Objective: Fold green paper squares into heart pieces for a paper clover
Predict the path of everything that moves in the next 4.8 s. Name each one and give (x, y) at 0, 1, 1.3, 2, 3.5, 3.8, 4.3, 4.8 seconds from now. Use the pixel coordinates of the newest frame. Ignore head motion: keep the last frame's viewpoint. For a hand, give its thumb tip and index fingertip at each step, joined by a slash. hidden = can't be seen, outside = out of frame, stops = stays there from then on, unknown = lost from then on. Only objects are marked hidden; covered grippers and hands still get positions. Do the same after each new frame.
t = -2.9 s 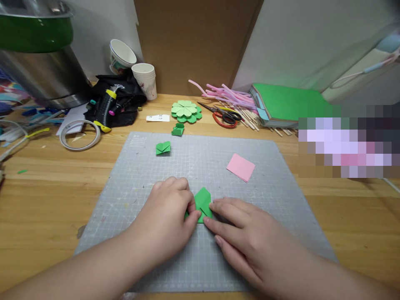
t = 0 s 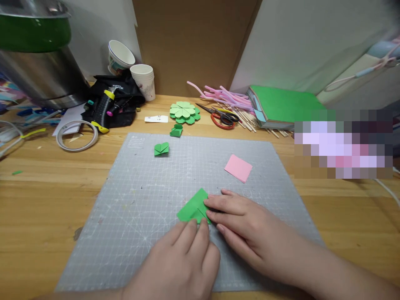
green origami paper: (198, 209) (198, 208) (197, 209) (197, 211) (209, 209) stops
left hand: (208, 255)/(209, 246) (212, 265)/(211, 256) (211, 271)/(210, 252) (183, 250)/(191, 254) (200, 259)/(211, 231) (201, 264)/(211, 231) (194, 267)/(213, 231) (201, 261)/(212, 229)
right hand: (223, 227)/(201, 220) (223, 229)/(202, 222) (225, 234)/(203, 227) (222, 236)/(205, 231) (216, 207)/(219, 212) stops

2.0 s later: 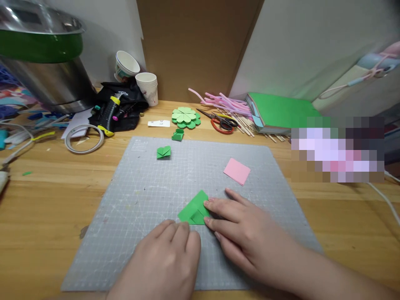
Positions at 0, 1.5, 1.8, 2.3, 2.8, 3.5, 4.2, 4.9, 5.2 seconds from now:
green origami paper: (198, 211) (208, 210) stops
left hand: (184, 248)/(191, 252) (200, 257)/(210, 231) (200, 261)/(211, 231) (193, 264)/(212, 231) (201, 259)/(211, 229) (208, 254)/(215, 228) (211, 259)/(217, 230) (207, 258)/(217, 230) (205, 248)/(214, 236)
right hand: (220, 235)/(204, 231) (216, 208)/(218, 213) (217, 208)/(217, 213) (217, 209)/(218, 214) (216, 209)/(217, 214) (214, 209)/(218, 212) (226, 231)/(219, 231) (227, 233)/(217, 227) (222, 250)/(227, 267)

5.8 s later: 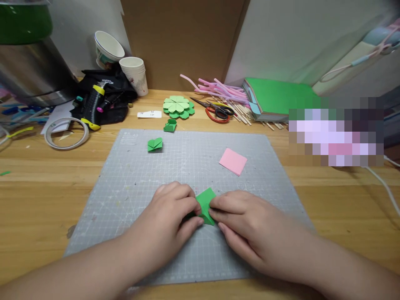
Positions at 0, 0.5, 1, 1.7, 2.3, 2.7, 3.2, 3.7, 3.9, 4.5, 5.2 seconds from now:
green origami paper: (204, 208) (207, 208) (207, 208) (207, 207) (204, 208) (204, 208) (205, 208) (201, 203) (204, 199) (198, 209) (200, 257)
left hand: (200, 218)/(199, 220) (204, 215)/(202, 214) (204, 211)/(203, 214) (204, 210)/(202, 214) (204, 215)/(205, 206) (189, 212)/(198, 208) (198, 222)/(207, 214) (199, 218)/(196, 220) (199, 214)/(196, 218) (206, 218)/(201, 221) (209, 247)/(211, 249)
right hand: (224, 225)/(212, 230) (232, 231)/(219, 237) unknown

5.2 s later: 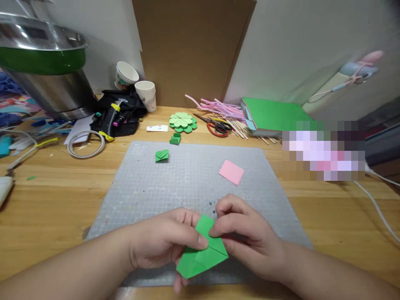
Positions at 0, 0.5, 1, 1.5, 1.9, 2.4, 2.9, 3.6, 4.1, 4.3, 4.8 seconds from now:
green origami paper: (203, 252) (229, 245) (207, 215) (208, 217) (206, 210) (206, 214) (208, 222) (206, 216) stops
left hand: (211, 243)/(213, 246) (206, 236)/(214, 243) (199, 221)/(197, 228) (203, 225)/(199, 230) (199, 216)/(195, 226) (201, 222)/(200, 227) (203, 233)/(203, 238) (200, 214)/(196, 221) (200, 214)/(197, 220) (200, 213)/(195, 221) (202, 217)/(195, 223)
right hand: (219, 241)/(212, 240) (219, 222)/(216, 218) (214, 220)/(212, 223) (215, 221)/(214, 226) (216, 213)/(216, 219) (215, 219)/(218, 225) (217, 229)/(216, 234) (215, 215)/(220, 223) (212, 212)/(217, 219) stops

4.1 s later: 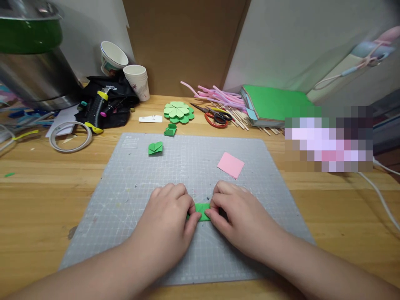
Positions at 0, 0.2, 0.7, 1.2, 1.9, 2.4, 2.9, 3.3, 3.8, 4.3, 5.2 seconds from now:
left hand: (196, 210)/(193, 217) (196, 210)/(191, 218) (198, 213)/(191, 220) (199, 210)/(190, 217) (198, 212)/(194, 215) (198, 219)/(201, 218) (199, 232)/(201, 219) (199, 243)/(197, 233) (198, 219)/(198, 216) (197, 222)/(198, 222) (192, 220)/(199, 219)
right hand: (209, 208)/(215, 215) (209, 207)/(213, 214) (208, 208)/(213, 215) (208, 209)/(213, 215) (207, 207)/(212, 214) (207, 206)/(213, 213) (213, 210)/(212, 218) (213, 235)/(203, 226) (211, 219)/(211, 225) stops

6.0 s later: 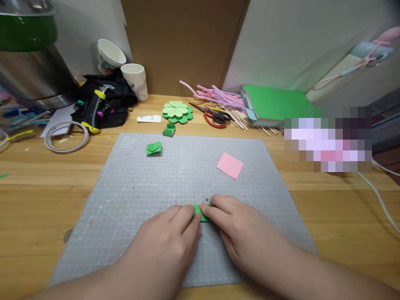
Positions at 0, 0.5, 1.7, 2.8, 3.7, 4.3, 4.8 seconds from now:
left hand: (193, 230)/(201, 227) (185, 230)/(199, 223) (198, 239)/(210, 223) (213, 267)/(218, 239) (216, 277)/(217, 239) (192, 256)/(201, 251) (206, 229)/(207, 218)
right hand: (218, 222)/(201, 218) (223, 218)/(201, 208) (216, 216)/(205, 220) (216, 210)/(206, 215) (216, 213)/(209, 218) (219, 210)/(210, 217) (225, 205)/(208, 205)

